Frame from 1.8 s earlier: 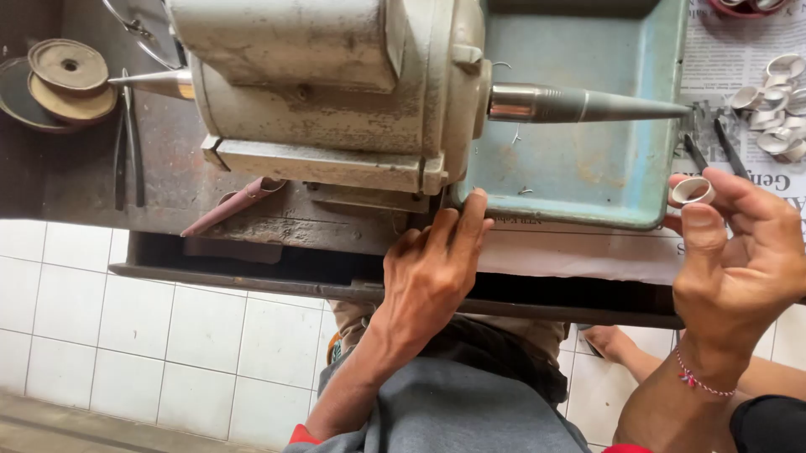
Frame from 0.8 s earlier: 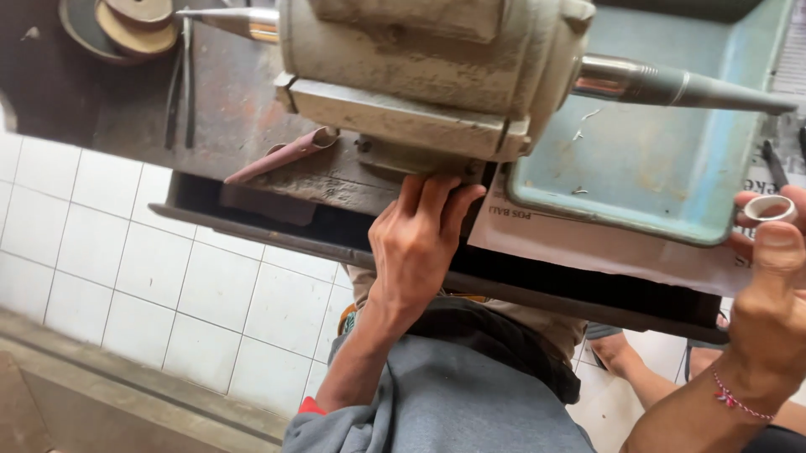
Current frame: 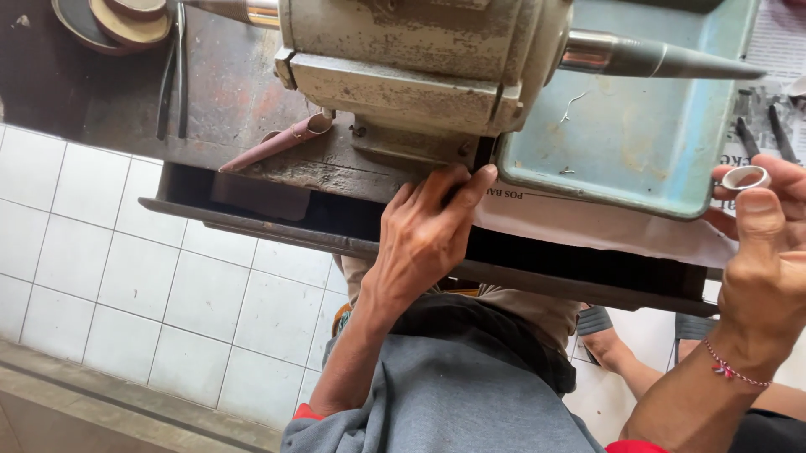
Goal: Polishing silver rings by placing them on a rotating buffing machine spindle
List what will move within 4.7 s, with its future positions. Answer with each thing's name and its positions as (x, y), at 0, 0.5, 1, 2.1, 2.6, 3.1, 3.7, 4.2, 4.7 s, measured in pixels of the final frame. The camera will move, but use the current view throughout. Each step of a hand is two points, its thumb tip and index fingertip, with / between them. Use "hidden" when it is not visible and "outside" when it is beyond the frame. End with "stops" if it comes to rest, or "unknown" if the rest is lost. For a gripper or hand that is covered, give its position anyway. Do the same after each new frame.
silver ring: (746, 179) (662, 252) outside (749, 149) (746, 151) (743, 147) (746, 92) (714, 86) (703, 91)
left hand: (466, 197)/(493, 170) (484, 197)/(513, 170) (486, 195)/(511, 170) (482, 192)/(514, 173) (491, 197)/(510, 174) (496, 198)/(498, 174) (630, 171)/(647, 148) (639, 158)/(651, 135) (681, 133)/(691, 106)
right hand: (757, 185)/(759, 166) (664, 274)/(667, 240) (769, 152)/(746, 127) (748, 155)/(772, 134) (749, 156)/(770, 136) (744, 155)/(769, 137) (739, 102)/(769, 74) (706, 100)/(735, 64) (695, 106)/(727, 68)

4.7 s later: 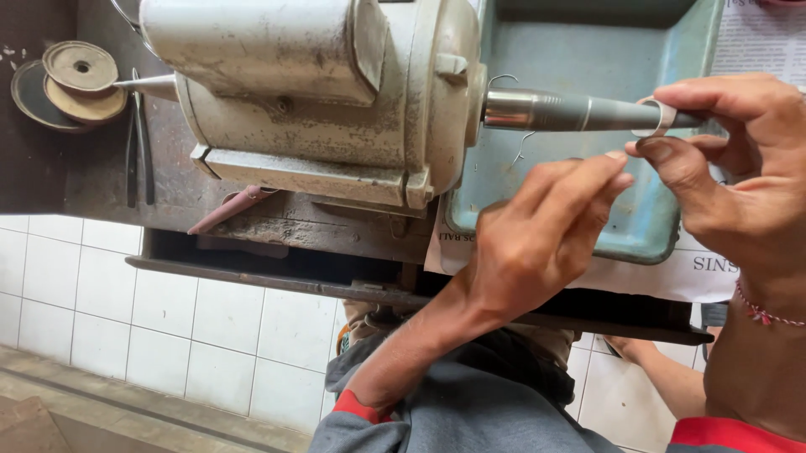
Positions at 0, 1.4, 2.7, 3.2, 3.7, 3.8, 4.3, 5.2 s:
left hand: (617, 183)/(620, 157) (623, 156)/(633, 149) (610, 151)/(630, 148) (610, 151)/(629, 143) (608, 151)/(628, 142) (607, 151)/(629, 141) (605, 153)/(624, 139) (607, 149)/(630, 134)
right hand: (647, 135)/(679, 92) (652, 133)/(665, 98) (648, 135)/(660, 95) (649, 132)/(653, 97) (646, 138)/(656, 99) (645, 138)/(656, 100) (635, 128)/(647, 99) (639, 124)/(645, 97)

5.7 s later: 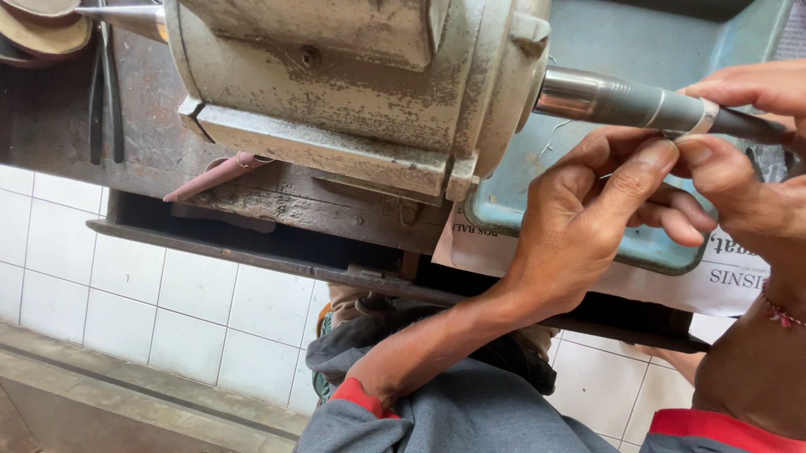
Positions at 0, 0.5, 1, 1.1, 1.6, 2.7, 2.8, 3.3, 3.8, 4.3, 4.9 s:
silver ring: (703, 118) (705, 118) (705, 122) (706, 121) (707, 120) outside outside outside (791, 193) stops
left hand: (664, 152)/(685, 137) (669, 150)/(692, 136) (662, 153)/(695, 135) (663, 153)/(698, 132) (670, 152)/(696, 145) (735, 277)/(748, 270) (731, 275)/(748, 268) (759, 251)/(781, 209) (753, 219)/(756, 190) (756, 210)/(757, 182) (761, 214)/(757, 182)
right hand: (695, 126)/(702, 98) (700, 128)/(700, 98) (690, 133)/(703, 101) (691, 129)/(703, 103) (703, 130)/(695, 102) outside outside outside (802, 216)/outside outside outside

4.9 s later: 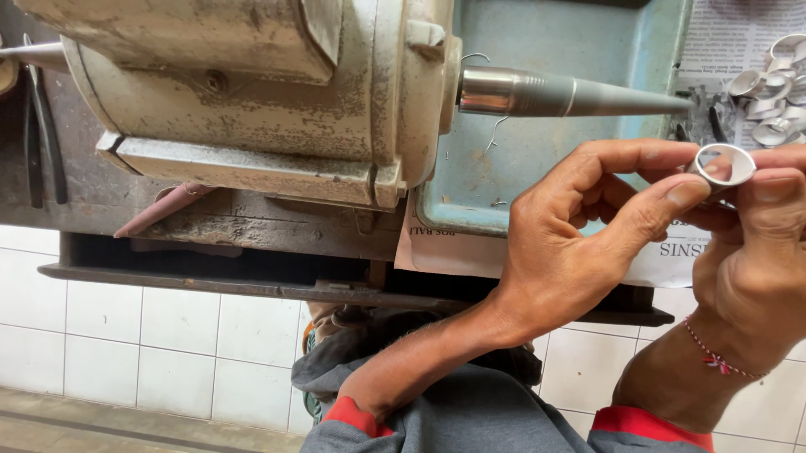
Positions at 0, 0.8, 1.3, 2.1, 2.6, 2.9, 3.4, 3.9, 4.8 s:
silver ring: (724, 166) (664, 171) (677, 156) (686, 109) (646, 105) (633, 100) stops
left hand: (688, 188)/(682, 157) (647, 182)/(660, 141) (642, 190)/(652, 148) (646, 201)/(654, 171) (632, 191)/(636, 167) (623, 179)/(617, 124) (623, 174)/(626, 138) stops
right hand: (768, 161)/(739, 171) (659, 186)/(694, 157) (674, 165)/(686, 172) (661, 129)/(701, 91) (628, 123)/(663, 82) (622, 118)/(649, 75) (613, 119)/(638, 70) stops

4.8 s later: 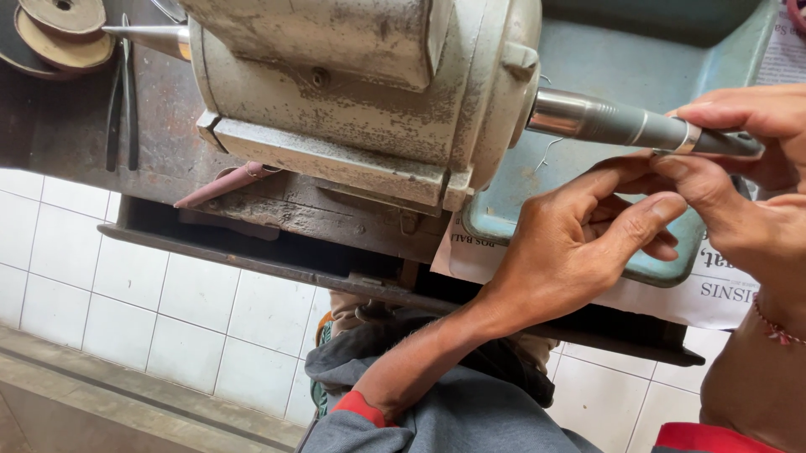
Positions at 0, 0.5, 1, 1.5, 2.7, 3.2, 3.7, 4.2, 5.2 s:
left hand: (673, 206)/(679, 170) (665, 199)/(672, 165) (659, 197)/(676, 159) (655, 192)/(677, 162) (654, 194)/(668, 165) (657, 192)/(675, 165) (662, 194)/(677, 165) (659, 195)/(677, 164) (651, 198)/(660, 163)

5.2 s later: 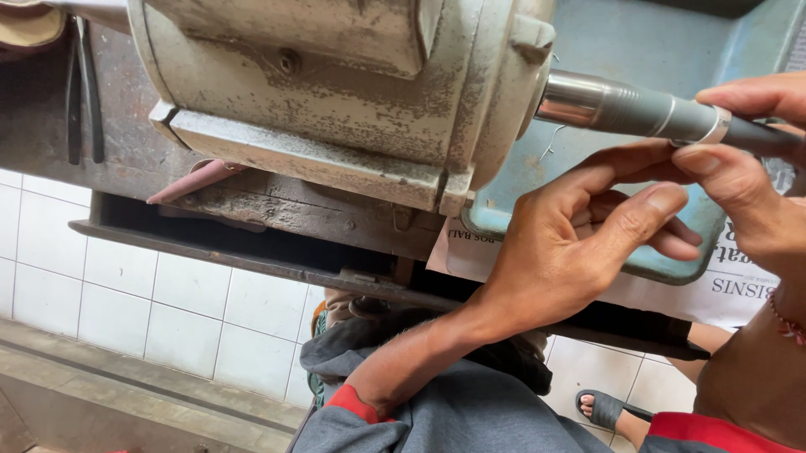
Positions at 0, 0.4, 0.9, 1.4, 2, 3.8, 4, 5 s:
silver ring: (715, 127) (720, 129) (722, 129) (722, 131) (728, 128) outside outside outside
left hand: (677, 197)/(684, 154) (673, 196)/(687, 146) (668, 188)/(694, 151) (660, 180)/(692, 143) (685, 172)/(705, 137) (689, 198)/(711, 157) (691, 202)/(716, 161) (688, 210)/(717, 186)
right hand: (693, 141)/(714, 105) (692, 139)/(716, 106) (698, 145)/(721, 102) (697, 147)/(717, 102) (698, 151)/(711, 110) outside outside outside

